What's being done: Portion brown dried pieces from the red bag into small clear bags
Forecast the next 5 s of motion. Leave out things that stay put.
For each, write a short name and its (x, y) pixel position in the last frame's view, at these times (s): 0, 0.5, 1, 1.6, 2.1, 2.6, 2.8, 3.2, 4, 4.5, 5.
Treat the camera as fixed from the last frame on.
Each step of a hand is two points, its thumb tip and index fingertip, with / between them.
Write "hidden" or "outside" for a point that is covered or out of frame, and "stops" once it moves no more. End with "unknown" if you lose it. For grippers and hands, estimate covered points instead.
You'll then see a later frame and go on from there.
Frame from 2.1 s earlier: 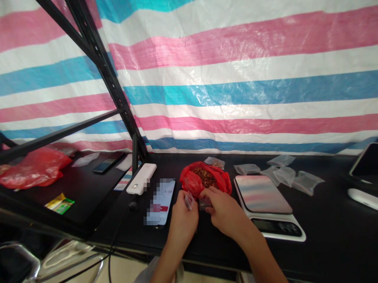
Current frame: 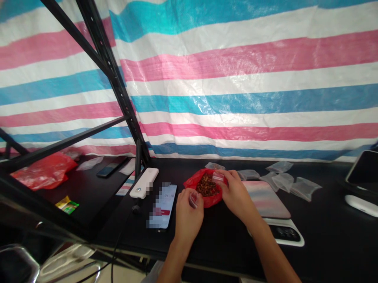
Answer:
small clear scoop cup: (219, 178) (230, 186) (210, 179) (208, 186) (204, 185) (196, 190) (197, 188) (218, 175) (221, 175) (214, 189) (210, 191)
left hand: (197, 195)/(199, 199) (193, 195)/(193, 194) (199, 198)/(200, 193) (200, 194)/(200, 195) (198, 191)/(198, 191) (197, 194)/(196, 188) (197, 194)/(195, 188) (194, 192)/(194, 195) (189, 194)/(193, 195) (194, 196)/(197, 196) (197, 195)/(199, 197)
right hand: (221, 181)/(215, 172) (236, 187)/(224, 179) (216, 181)/(207, 178) (212, 189)/(202, 184) (211, 189)/(201, 182) (205, 191)/(189, 186) (204, 190)/(190, 183) (220, 177)/(217, 171) (225, 177)/(218, 169) (222, 193)/(212, 185) (216, 194)/(208, 187)

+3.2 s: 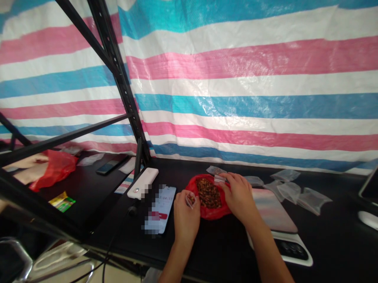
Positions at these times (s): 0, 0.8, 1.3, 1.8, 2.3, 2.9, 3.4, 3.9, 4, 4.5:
small clear zip bag: (190, 201) (188, 201) (192, 204) (193, 204) (191, 200) (193, 202) (191, 199) (190, 196) (192, 196) (220, 193)
small clear scoop cup: (220, 180) (223, 180) (215, 194) (211, 196) (208, 197) (199, 196) (199, 190) hidden hidden hidden
left hand: (194, 196)/(194, 200) (189, 198)/(193, 200) (194, 200)/(197, 201) (197, 199)/(199, 202) (198, 196)/(198, 199) (197, 197)/(197, 199) (195, 194)/(193, 192) (193, 196)/(188, 188) (194, 198)/(189, 186) (225, 210)/(207, 186)
right hand: (222, 182)/(219, 176) (227, 183)/(220, 173) (223, 200)/(214, 190) (218, 200)/(209, 192) (213, 200)/(205, 194) (210, 198)/(197, 191) (207, 192)/(199, 185) (200, 202)/(194, 198) (203, 199)/(197, 202) (231, 181)/(230, 174)

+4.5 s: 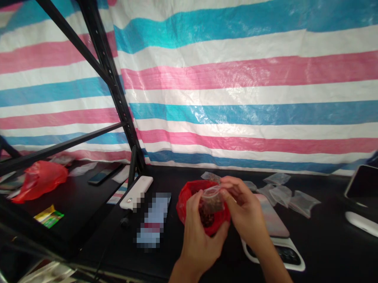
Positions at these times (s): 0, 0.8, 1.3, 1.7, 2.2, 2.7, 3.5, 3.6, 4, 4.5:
small clear zip bag: (212, 200) (265, 217) (265, 217) (262, 218) (256, 205) (211, 204) (221, 203) (227, 202) (257, 204) (266, 212)
left hand: (218, 217)/(200, 193) (234, 231)/(245, 230) (230, 228)/(241, 231) (231, 228)/(243, 232) (227, 225)/(238, 229) (192, 204)/(199, 209) (197, 201)/(203, 206) (198, 202)/(204, 206) (219, 209)/(226, 210) (230, 189)/(237, 187)
right hand: (222, 188)/(221, 181) (276, 187)/(270, 181) (272, 200)/(267, 203) (261, 211)/(262, 200) (250, 205)/(247, 198) (211, 205)/(205, 187) (218, 203)/(210, 189) (222, 200)/(215, 187) (254, 203)/(247, 190) (289, 196)/(282, 185)

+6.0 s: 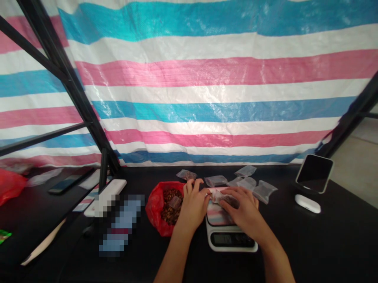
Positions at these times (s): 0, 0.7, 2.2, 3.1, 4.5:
small clear zip bag: (222, 197) (223, 202) (226, 202) (187, 199) (224, 204)
left hand: (208, 194)/(211, 193) (180, 189)/(181, 188) (173, 196)/(175, 194) (153, 198)/(158, 198) (177, 200)/(183, 201)
right hand: (221, 200)/(220, 193) (228, 192)/(227, 184) (227, 200)/(228, 187) (191, 202)/(187, 193) (240, 193)/(238, 190)

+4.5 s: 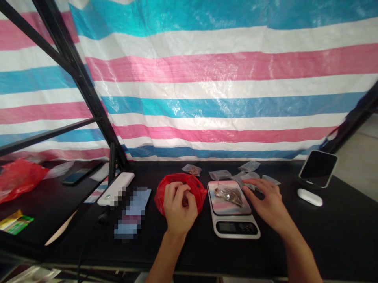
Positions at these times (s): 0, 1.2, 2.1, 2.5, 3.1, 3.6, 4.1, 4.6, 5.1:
small clear zip bag: (229, 196) (201, 194) (218, 189) (233, 196) stops
left hand: (185, 190)/(192, 191) (167, 188)/(173, 189) (157, 189)/(163, 190) (164, 190)/(170, 190) (169, 192)/(174, 193) (176, 193)/(182, 193) (173, 193)/(179, 194) (175, 193)/(181, 195) (177, 193)/(183, 194)
right hand: (245, 186)/(243, 183) (201, 197)/(196, 192) (215, 191)/(214, 183) (252, 181)/(250, 177) (252, 180)/(249, 178) (232, 191)/(233, 182) (255, 221)/(248, 187) (255, 222)/(245, 187) (233, 200)/(233, 181)

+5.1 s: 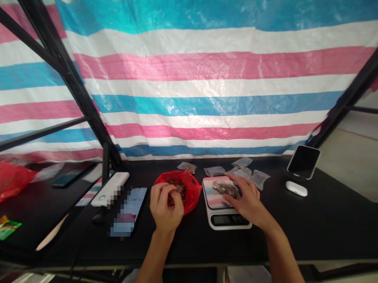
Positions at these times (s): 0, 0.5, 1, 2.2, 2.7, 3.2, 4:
small clear zip bag: (226, 189) (228, 180) (224, 191) (222, 189) (225, 189) (224, 192) (239, 177)
left hand: (172, 189)/(178, 190) (170, 189)/(176, 189) (168, 190)/(173, 190) (163, 191)/(169, 191) (165, 190)/(171, 191) (164, 191)/(170, 191) (184, 201)/(191, 200)
right hand: (226, 194)/(226, 176) (227, 186)/(228, 170) (233, 185)/(235, 171) (225, 187)/(225, 177) (226, 186)/(226, 178) (233, 184)/(232, 173) (236, 178)/(238, 171)

